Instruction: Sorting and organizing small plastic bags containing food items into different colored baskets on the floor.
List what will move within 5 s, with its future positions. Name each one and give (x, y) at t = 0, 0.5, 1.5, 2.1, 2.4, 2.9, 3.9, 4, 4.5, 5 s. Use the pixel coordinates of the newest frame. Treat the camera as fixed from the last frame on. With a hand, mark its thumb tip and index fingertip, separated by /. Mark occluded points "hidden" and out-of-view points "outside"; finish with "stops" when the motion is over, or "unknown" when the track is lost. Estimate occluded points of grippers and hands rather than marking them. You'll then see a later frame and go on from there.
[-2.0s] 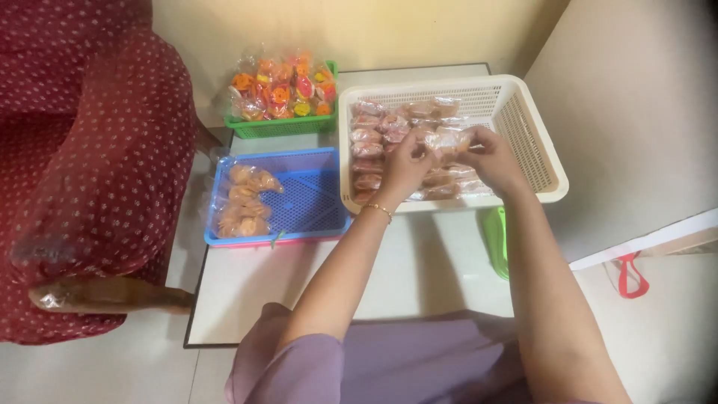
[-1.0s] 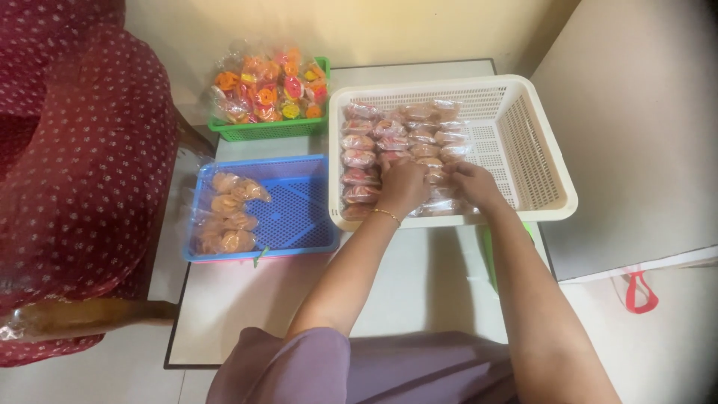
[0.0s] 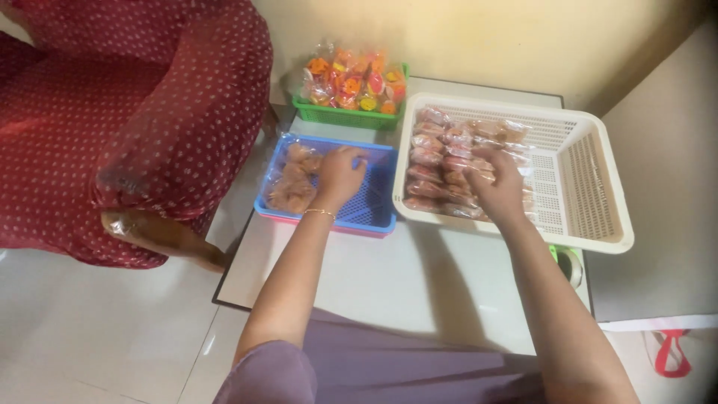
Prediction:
clear bag of golden round cookies: (312, 164) (316, 161) (407, 201) (437, 207) (433, 202) (431, 197) (433, 208) (432, 209) (430, 212) (441, 214)
left hand: (363, 163)/(366, 158) (299, 155)/(306, 151) (374, 199)/(389, 186) (428, 213)/(420, 161) (438, 235)/(437, 199) (436, 229)/(432, 192) (422, 173)/(426, 172) (419, 173)/(425, 172) (412, 165)/(414, 156) (435, 192)/(434, 191)
right hand: (465, 172)/(473, 153) (321, 160)/(314, 148) (417, 187)/(411, 188) (460, 207)/(455, 206) (466, 199)/(461, 191) (464, 184)/(458, 177) (456, 188)/(448, 192) (455, 189)/(447, 192) (460, 186)/(450, 187) (469, 184)/(463, 183)

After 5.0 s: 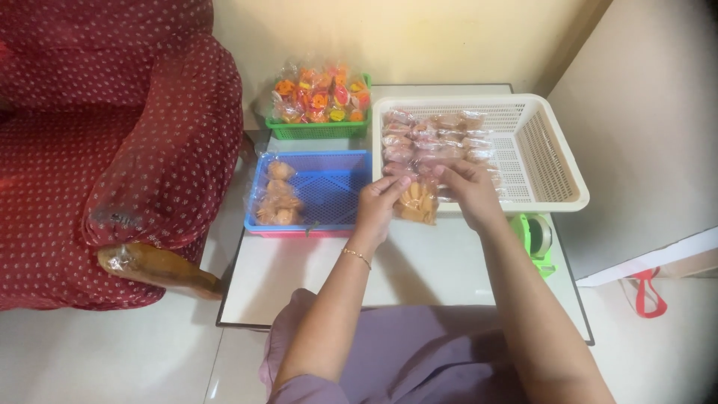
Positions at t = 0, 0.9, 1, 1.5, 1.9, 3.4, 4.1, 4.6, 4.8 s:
clear bag of golden round cookies: (417, 201) (428, 209) (428, 209) (427, 207) (417, 197) (405, 213) (407, 206) stops
left hand: (406, 179)/(406, 179) (416, 194)/(420, 185) (416, 192)/(419, 185) (424, 193)/(419, 189) (410, 178)/(408, 180) (399, 175)/(399, 164) (402, 177)/(403, 169) (404, 177)/(403, 171) (411, 181)/(411, 173)
right hand: (434, 166)/(430, 166) (451, 175)/(444, 177) (450, 177)/(443, 179) (447, 175)/(443, 158) (433, 177)/(436, 167) (413, 193)/(406, 184) (418, 187)/(409, 185) (429, 177)/(427, 172) (418, 189)/(418, 181)

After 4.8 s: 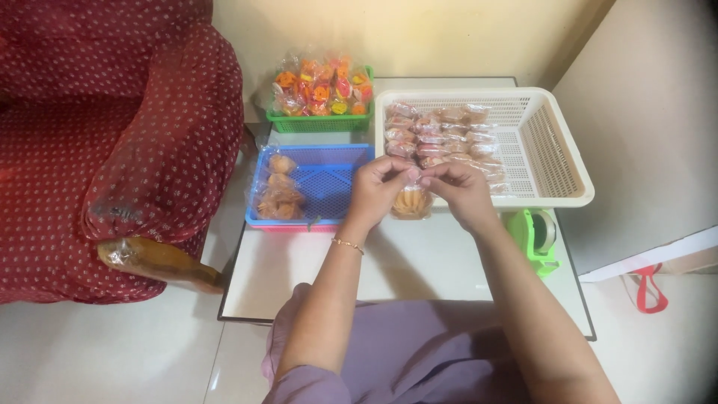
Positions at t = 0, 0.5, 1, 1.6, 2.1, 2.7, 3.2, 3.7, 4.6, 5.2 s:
clear bag of golden round cookies: (411, 200) (420, 200) (421, 199) (423, 200) (428, 199) (431, 198) (423, 197) (419, 192) (426, 178) (437, 180)
left hand: (415, 176)/(416, 167) (419, 180)/(417, 167) (420, 181)/(420, 169) (427, 179)/(420, 156) (429, 180)/(424, 161) (428, 185)/(423, 172) (411, 179)/(416, 170) (407, 165)/(416, 158) (412, 166)/(409, 171) (422, 168)/(419, 174)
right hand: (422, 184)/(423, 176) (430, 179)/(431, 170) (433, 179)/(430, 175) (421, 182)/(423, 174) (429, 178)/(431, 168) (435, 178)/(431, 168) (443, 182)/(427, 175) (431, 183)/(425, 175) (453, 158)/(439, 156) (509, 155)/(505, 150)

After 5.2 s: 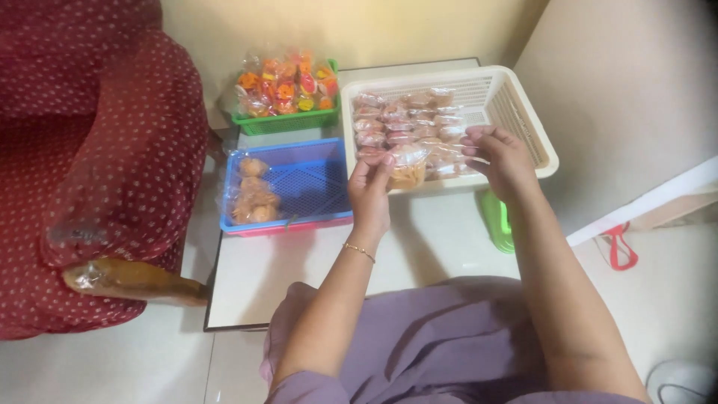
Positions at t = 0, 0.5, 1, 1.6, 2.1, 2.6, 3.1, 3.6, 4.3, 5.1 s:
clear bag of golden round cookies: (407, 168) (472, 189) (486, 195) (484, 195) (485, 194) (481, 193) (475, 193) (467, 190) (446, 178) (427, 171)
left hand: (391, 158)/(388, 163) (464, 172)/(459, 178) (479, 178)/(476, 183) (475, 178)/(472, 184) (475, 176)/(472, 182) (470, 176)/(467, 182) (464, 176)/(461, 180) (458, 176)/(454, 179) (435, 169)/(433, 168) (416, 167)/(413, 165)
right hand: (476, 136)/(472, 132) (524, 212)/(527, 213) (518, 221)/(526, 223) (526, 234)/(532, 231) (524, 239)/(524, 238) (528, 237)/(533, 237) (526, 237)/(533, 237) (535, 244)/(538, 242) (456, 186)/(460, 178) (432, 173)/(447, 152)

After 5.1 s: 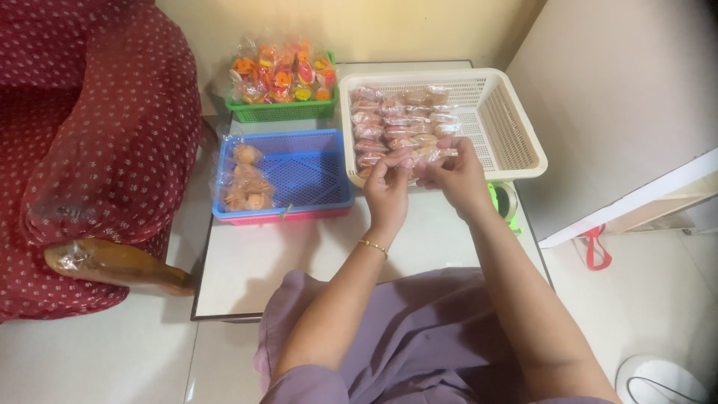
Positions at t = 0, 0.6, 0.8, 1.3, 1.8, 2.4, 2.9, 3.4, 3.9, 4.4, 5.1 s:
clear bag of golden round cookies: (421, 164) (395, 152) (386, 148) (402, 139) (390, 148) (391, 152) (390, 152) (400, 146) (431, 122) (432, 127) (425, 130)
left hand: (410, 159)/(407, 158) (378, 148)/(377, 145) (370, 146)/(368, 141) (393, 150)/(382, 132) (397, 159)/(380, 150) (391, 154)/(384, 150) (385, 152)/(379, 149) (390, 166)/(390, 150) (425, 133)/(413, 113) (421, 130)/(421, 127) (418, 136)/(410, 130)
right hand: (425, 166)/(440, 146) (395, 160)/(417, 142) (387, 163)/(401, 147) (390, 158)/(402, 133) (394, 161)/(399, 147) (396, 159)/(402, 156) (396, 158)/(399, 153) (388, 155)/(399, 135) (425, 134)/(430, 115) (431, 135)/(435, 121) (429, 128)/(425, 120)

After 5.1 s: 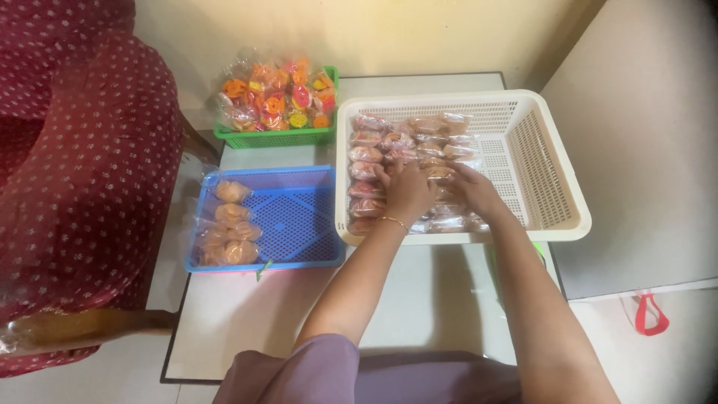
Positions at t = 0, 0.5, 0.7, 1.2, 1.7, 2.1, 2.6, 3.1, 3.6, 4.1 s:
clear bag of golden round cookies: (240, 252) (240, 252) (240, 252) (240, 252) (233, 241) (260, 248) (360, 267) (384, 291) (383, 288) (387, 279)
left hand: (431, 180)/(423, 170) (372, 188)/(371, 174) (286, 187)/(284, 180) (210, 268)/(210, 244) (213, 259)/(217, 250) (237, 245)/(232, 246) (329, 267)/(328, 265) (377, 277)/(368, 275) (372, 266)/(379, 249) (393, 283)/(392, 245)
right hand: (445, 180)/(441, 166) (434, 165)/(457, 138) (407, 174)/(409, 153) (233, 246)/(212, 239) (236, 241)/(242, 241) (269, 234)/(275, 234) (383, 255)/(385, 248) (427, 274)/(424, 277) (405, 280)/(408, 276) (400, 264)/(401, 248)

